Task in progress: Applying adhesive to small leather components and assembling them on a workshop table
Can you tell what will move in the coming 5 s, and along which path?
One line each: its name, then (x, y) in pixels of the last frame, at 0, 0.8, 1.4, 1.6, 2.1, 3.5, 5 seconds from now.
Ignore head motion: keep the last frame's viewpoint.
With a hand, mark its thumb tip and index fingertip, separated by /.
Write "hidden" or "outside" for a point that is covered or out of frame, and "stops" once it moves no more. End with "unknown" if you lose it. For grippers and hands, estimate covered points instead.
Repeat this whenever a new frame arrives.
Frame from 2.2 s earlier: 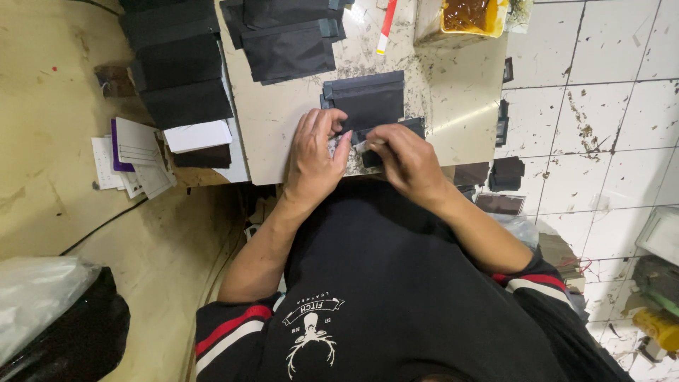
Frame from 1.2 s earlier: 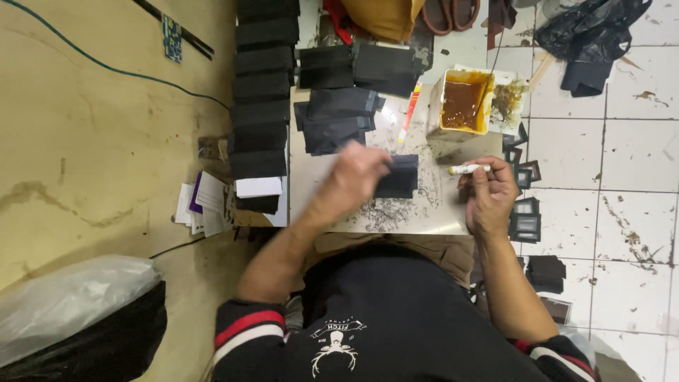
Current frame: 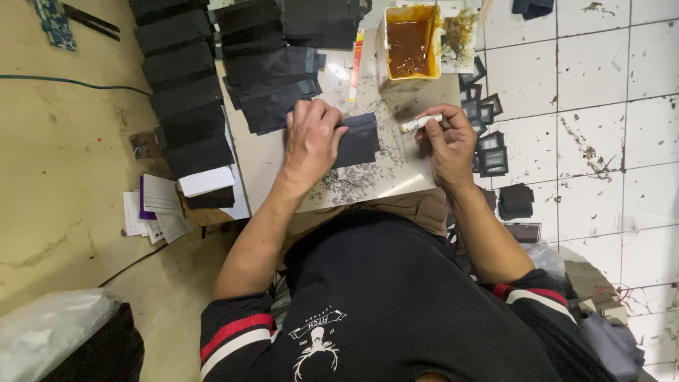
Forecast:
white glue applicator stick: (421, 123) (424, 146) (402, 153) (400, 154) (420, 170) (408, 170) (452, 80)
black leather card pocket piece: (350, 145) (375, 178) (373, 176) (373, 177) (372, 174) (367, 182) (274, 114)
left hand: (343, 132)/(338, 126) (370, 168)/(369, 164) (397, 193)/(393, 175) (396, 193)/(393, 175) (398, 198)/(392, 179) (328, 174)/(330, 165) (331, 133)/(325, 119)
right hand: (431, 117)/(432, 110) (429, 142)/(429, 133) (406, 155)/(403, 149) (406, 155)/(401, 151) (435, 173)/(423, 169) (416, 166)/(417, 161) (465, 78)/(469, 71)

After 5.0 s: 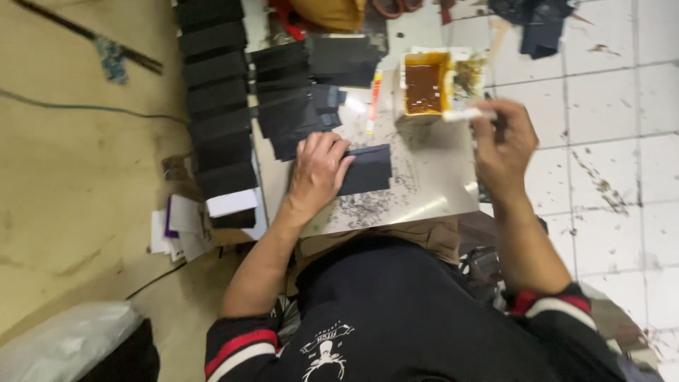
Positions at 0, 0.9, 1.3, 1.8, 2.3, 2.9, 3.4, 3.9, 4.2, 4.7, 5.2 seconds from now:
white glue applicator stick: (467, 114) (437, 85) (462, 151) (424, 175) (418, 172) (443, 193) (414, 203) (361, 192) (360, 198) (445, 188) (443, 146)
black leather card pocket piece: (362, 171) (363, 168) (385, 202) stops
left hand: (352, 158)/(348, 146) (358, 163)/(358, 159) (380, 192)/(384, 190) (409, 213)/(402, 202) (409, 213)/(401, 201) (397, 211)/(394, 200) (346, 196)/(338, 183) (348, 197)/(338, 187) (347, 199)/(339, 188) (340, 190)/(346, 182) (378, 197)/(377, 193)
right hand: (479, 112)/(482, 106) (437, 79)/(434, 76) (459, 149)/(450, 139) (426, 173)/(423, 166) (420, 170)/(418, 166) (455, 194)/(446, 186) (419, 205)/(424, 201) (366, 194)/(363, 191) (363, 197)/(360, 196) (454, 180)/(462, 178) (454, 142)/(455, 138)

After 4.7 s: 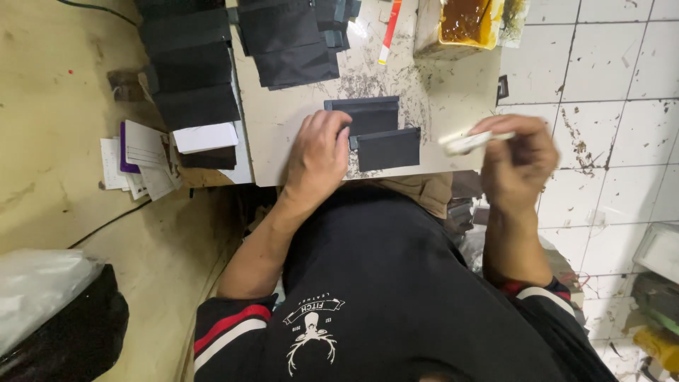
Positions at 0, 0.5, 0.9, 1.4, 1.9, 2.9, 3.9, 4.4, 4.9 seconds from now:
white glue applicator stick: (474, 141) (470, 88) (463, 89) (463, 88) (457, 94) (420, 115) (408, 143) hidden hidden
black leather card pocket piece: (387, 150) (390, 149) (301, 60) stops
black leather card pocket piece: (365, 114) (365, 114) (365, 114) (373, 120) (374, 140) (380, 140) (377, 144) stops
left hand: (343, 131)/(351, 122) (384, 143)/(384, 139) (276, 38)/(272, 26) (368, 115)/(363, 102) (372, 128)/(370, 121) (409, 165)/(401, 143) (336, 138)/(331, 123) stops
right hand: (489, 133)/(497, 131) (486, 84)/(486, 79) (478, 84)/(479, 79) (478, 83)/(479, 78) (470, 89)/(472, 84) (421, 115)/(419, 110) (416, 148)/(416, 142) (353, 138)/(347, 137) (352, 144)/(345, 144)

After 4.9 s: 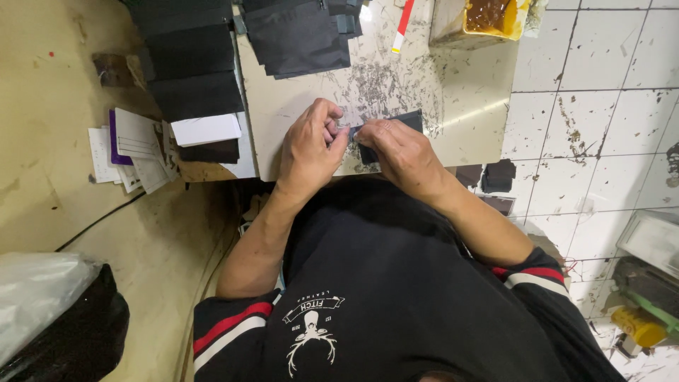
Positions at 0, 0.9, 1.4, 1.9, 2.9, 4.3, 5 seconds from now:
white glue applicator stick: hidden (542, 48) (514, 40) (508, 39) (497, 39) stops
red and yellow strip: (404, 21) (404, 21) (404, 21) (404, 21) (400, 35) (420, 49) (436, 66)
black leather card pocket piece: (388, 137) (387, 132) (376, 134) (283, 51) (300, 47) (300, 47) (299, 54)
left hand: (347, 132)/(338, 117) (392, 135)/(385, 119) (384, 134)/(386, 127) (273, 44)/(275, 37) (165, 22)/outside (334, 75)/(340, 59) (296, 46)/(295, 31)
right hand: (364, 137)/(357, 136) (547, 64)/(555, 64) (511, 44)/(524, 46) (489, 43)/(505, 43) (402, 84)/(401, 75) (435, 84)/(431, 71) (456, 88)/(453, 82)

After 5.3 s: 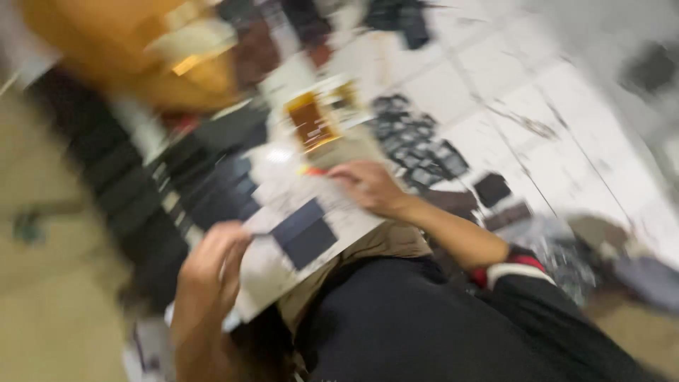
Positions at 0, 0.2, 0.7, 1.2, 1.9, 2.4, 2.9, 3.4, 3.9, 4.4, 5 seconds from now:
black leather card pocket piece: (258, 235) (307, 251) (331, 261) (334, 260) (325, 243) (323, 238) stops
left hand: (244, 245)/(251, 237) (286, 263)/(293, 257) (288, 262)/(297, 250) (303, 258)/(301, 253) (287, 246)/(290, 250) (282, 239)/(286, 245) stops
right hand: (337, 181)/(329, 176) (322, 222)/(309, 193) (323, 258)/(321, 258) (338, 227)/(336, 211) (329, 211)/(334, 211) (327, 207)/(333, 209) stops

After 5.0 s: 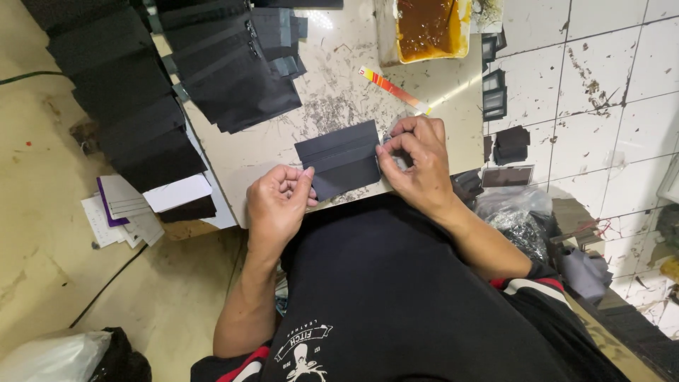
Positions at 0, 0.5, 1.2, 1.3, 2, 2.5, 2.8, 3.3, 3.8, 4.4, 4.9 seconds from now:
red and yellow strip: (396, 91) (396, 91) (379, 94) (383, 96) (397, 134) stops
left hand: (310, 171)/(309, 181) (310, 171)/(310, 182) (358, 185)/(352, 173) (358, 174)/(362, 165) (368, 161)/(372, 148) (368, 160)/(372, 149) (368, 161)/(372, 150) (369, 163)/(374, 148) (370, 162)/(374, 145) (374, 165)/(374, 146) (376, 167)/(373, 148)
right hand: (376, 147)/(386, 154) (377, 147)/(388, 155) (390, 96)/(396, 94) (391, 96)/(397, 95) (402, 136)/(399, 131) stops

